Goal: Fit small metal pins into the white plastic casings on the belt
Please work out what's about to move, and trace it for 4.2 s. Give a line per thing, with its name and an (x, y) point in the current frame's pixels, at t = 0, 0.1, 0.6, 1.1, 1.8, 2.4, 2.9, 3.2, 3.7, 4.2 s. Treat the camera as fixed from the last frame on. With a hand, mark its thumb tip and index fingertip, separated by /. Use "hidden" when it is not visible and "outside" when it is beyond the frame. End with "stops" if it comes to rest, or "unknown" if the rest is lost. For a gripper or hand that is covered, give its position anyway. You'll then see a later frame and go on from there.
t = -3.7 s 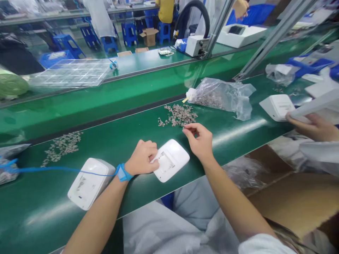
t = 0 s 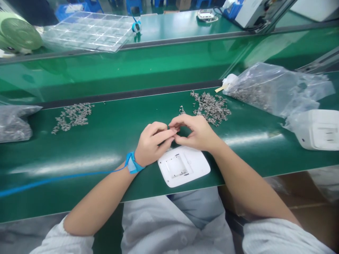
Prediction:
small metal pin: (175, 133) (176, 133) (174, 132) (171, 131) (170, 130) (173, 134) (170, 136) (170, 135) (173, 131) (170, 137)
left hand: (171, 138)/(177, 134) (170, 138)/(176, 136) (168, 134)/(172, 133) (167, 134)/(169, 136) (169, 131)/(167, 132) (169, 141)/(173, 139) (175, 134)/(170, 144) (167, 139)/(168, 140) (159, 131)/(161, 135) (160, 133)/(165, 134)
right hand: (175, 135)/(170, 131) (176, 135)/(171, 130) (174, 137)/(174, 127) (173, 134)/(173, 126) (175, 131)/(173, 131) (174, 136)/(174, 125) (175, 135)/(171, 138) (175, 137)/(171, 134) (175, 131)/(177, 121) (173, 138)/(168, 136)

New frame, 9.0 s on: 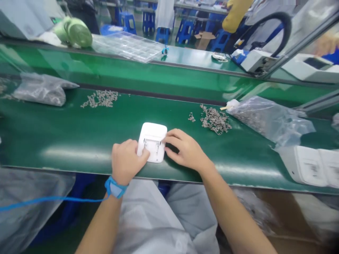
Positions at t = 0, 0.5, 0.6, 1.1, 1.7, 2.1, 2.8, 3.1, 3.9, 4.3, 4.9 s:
white plastic casing: (153, 143) (156, 144) (155, 143) (112, 131) (95, 127) stops
white plastic casing: (306, 167) (306, 167) (306, 167) (306, 167) (246, 148) (171, 144) (180, 137) (174, 136) stops
small metal pin: hidden hidden hidden hidden hidden (170, 114) (180, 116) (174, 127) (171, 133) stops
left hand: (143, 149)/(137, 156) (144, 150)/(137, 157) (144, 150)/(137, 157) (100, 134)/(97, 137) (173, 122)/(179, 120) (167, 118)/(167, 108) (173, 132)/(171, 130) (168, 125)/(168, 128) (169, 132)/(168, 131) (168, 131)/(165, 131) (168, 131)/(164, 131)
right hand: (167, 147)/(161, 143) (161, 149)/(161, 148) (161, 150)/(161, 149) (254, 154)/(275, 152) (213, 146)/(232, 141) (172, 117)/(170, 113) (184, 117)/(181, 119) (175, 126)/(174, 130) (173, 132)/(173, 129) (175, 130)/(174, 132) (177, 131)/(174, 133)

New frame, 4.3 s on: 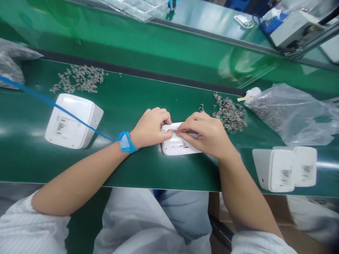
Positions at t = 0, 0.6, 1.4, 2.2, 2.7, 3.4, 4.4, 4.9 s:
white plastic casing: (180, 139) (179, 139) (180, 141) (179, 141) (178, 142) (146, 140) (103, 130) (103, 130)
white plastic casing: (275, 170) (275, 170) (275, 170) (275, 170) (275, 170) (275, 170) (185, 145) (186, 148)
left hand: (170, 130)/(166, 129) (170, 130)/(165, 130) (178, 142)/(174, 148) (179, 140)/(171, 148) (178, 142)/(172, 147) (136, 146)/(131, 142) (184, 147)/(182, 139) (180, 132)/(183, 132)
right hand: (180, 131)/(180, 133) (183, 132)/(179, 135) (183, 130)/(179, 134) (182, 130)/(177, 138) (180, 131)/(176, 137) (243, 138)/(239, 134) (213, 102)/(213, 102) (207, 104)/(201, 105)

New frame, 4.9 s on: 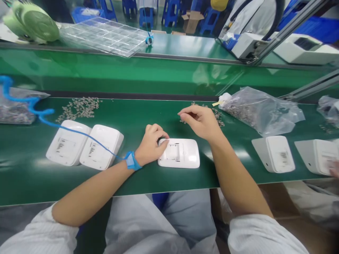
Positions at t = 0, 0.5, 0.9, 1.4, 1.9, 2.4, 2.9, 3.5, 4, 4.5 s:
white plastic casing: (179, 153) (177, 148) (176, 149) (178, 149) (174, 144) (174, 144) (175, 147) (176, 157) stops
small metal pin: (179, 114) (168, 134) (167, 139) (167, 143) (166, 136) (165, 137) (165, 137) (166, 140) (166, 141) (164, 143)
left hand: (166, 140)/(169, 139) (164, 136)/(165, 136) (162, 136)/(162, 139) (164, 140)/(160, 140) (159, 136)/(157, 137) (159, 137)/(157, 137) (162, 138)/(162, 139) (171, 149)/(169, 155) (170, 149)/(168, 155) (169, 149)/(166, 155)
right hand: (181, 114)/(178, 115) (172, 133)/(169, 138) (168, 138)/(169, 142) (169, 140)/(171, 137) (169, 135)/(167, 138) (170, 136)/(168, 140) (171, 137)/(168, 140) (170, 139)/(170, 143) (170, 139)/(169, 145) (169, 140)/(168, 145)

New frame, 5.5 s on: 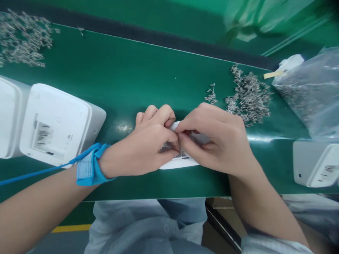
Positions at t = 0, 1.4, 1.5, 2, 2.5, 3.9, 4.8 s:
white plastic casing: (8, 118) (8, 118) (8, 118) (8, 118) outside outside outside
white plastic casing: (59, 127) (59, 127) (59, 127) (58, 128) outside (19, 154) (19, 154)
white plastic casing: (181, 146) (144, 161) (122, 162) (111, 150) (70, 147) hidden hidden
white plastic casing: (320, 164) (320, 164) (320, 164) (320, 164) (320, 164) (320, 164) (331, 167)
left hand: (177, 147)/(171, 153) (123, 170)/(114, 153) (101, 172)/(67, 157) (92, 145)/outside (36, 153)/outside (221, 63)/(200, 72) (226, 106)/(223, 111)
right hand: (185, 129)/(179, 140) (213, 93)/(215, 92) (203, 101)/(202, 100) (193, 106)/(188, 104) (180, 110)/(175, 109) (203, 77)/(201, 71) (306, 171)/(300, 164)

